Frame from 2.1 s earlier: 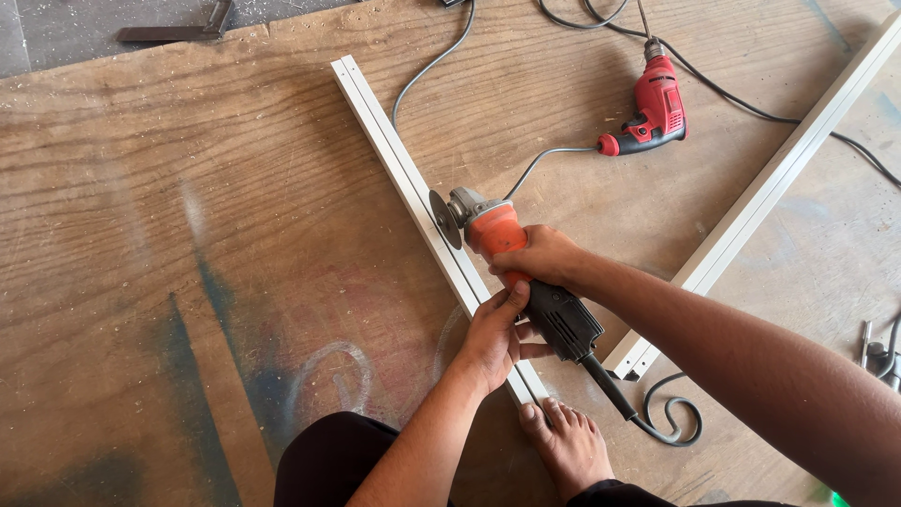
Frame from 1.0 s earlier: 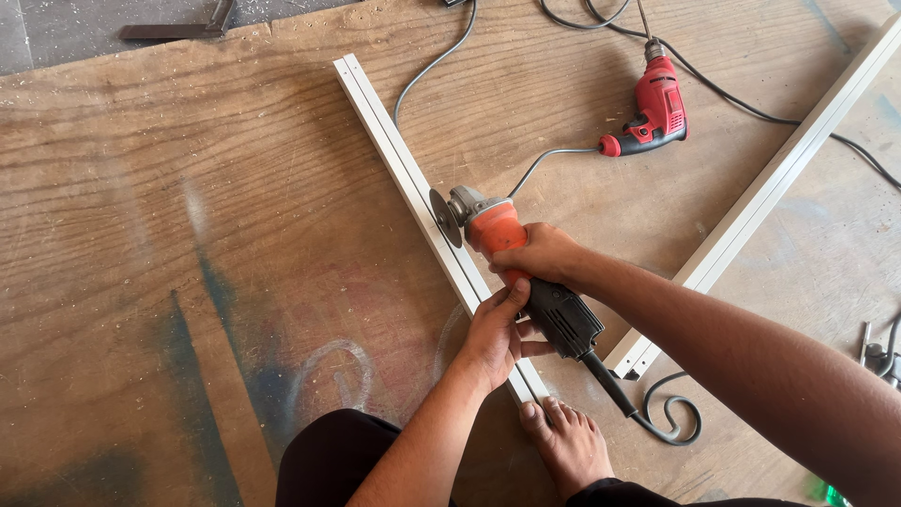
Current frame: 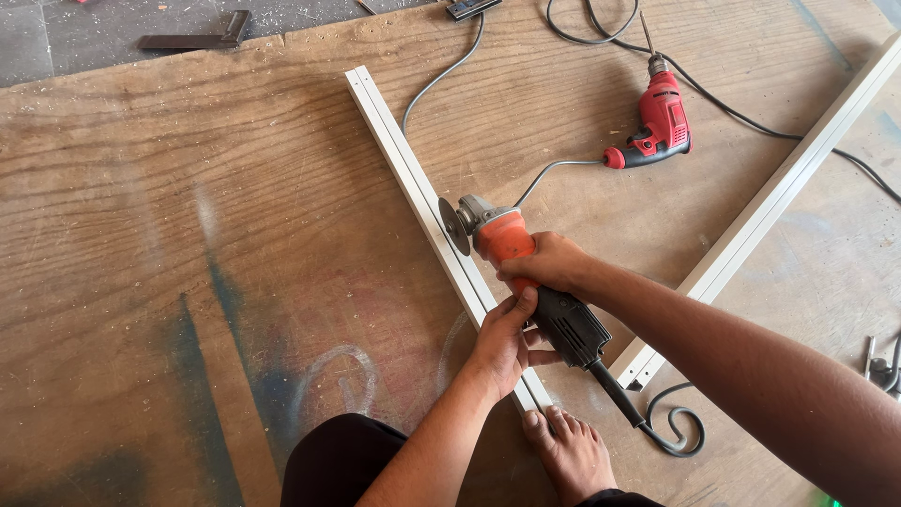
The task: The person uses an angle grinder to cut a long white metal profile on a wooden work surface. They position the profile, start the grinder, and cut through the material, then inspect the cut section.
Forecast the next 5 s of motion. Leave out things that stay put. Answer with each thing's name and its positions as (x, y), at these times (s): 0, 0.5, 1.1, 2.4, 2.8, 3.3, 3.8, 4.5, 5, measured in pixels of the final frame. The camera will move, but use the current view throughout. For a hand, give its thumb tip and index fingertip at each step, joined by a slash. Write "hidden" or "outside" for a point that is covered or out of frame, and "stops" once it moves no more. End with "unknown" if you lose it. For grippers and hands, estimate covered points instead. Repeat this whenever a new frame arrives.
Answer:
left hand: (525, 287)/(548, 293) (525, 288)/(549, 295) (525, 287)/(549, 295) (527, 288)/(547, 294) (538, 290)/(545, 287) stops
right hand: (503, 278)/(518, 267) (503, 278)/(518, 267) (502, 278)/(518, 268) (505, 280)/(520, 273) (525, 401)/(511, 363) (544, 436)/(525, 406) stops

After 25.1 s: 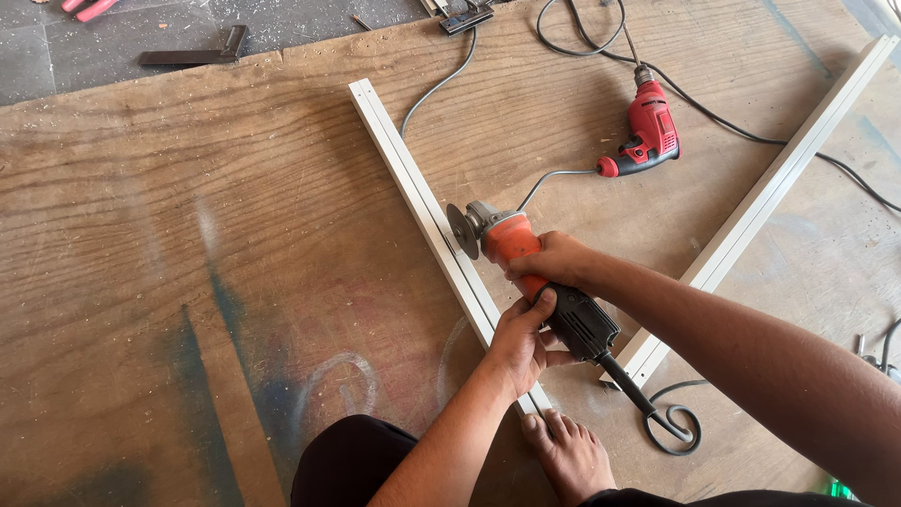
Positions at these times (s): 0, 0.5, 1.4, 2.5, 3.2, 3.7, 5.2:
left hand: (546, 289)/(558, 289) (546, 289)/(557, 289) (548, 287)/(559, 288) (547, 286)/(559, 288) (549, 287)/(559, 289) (548, 287)/(560, 290) (530, 300)/(542, 302)

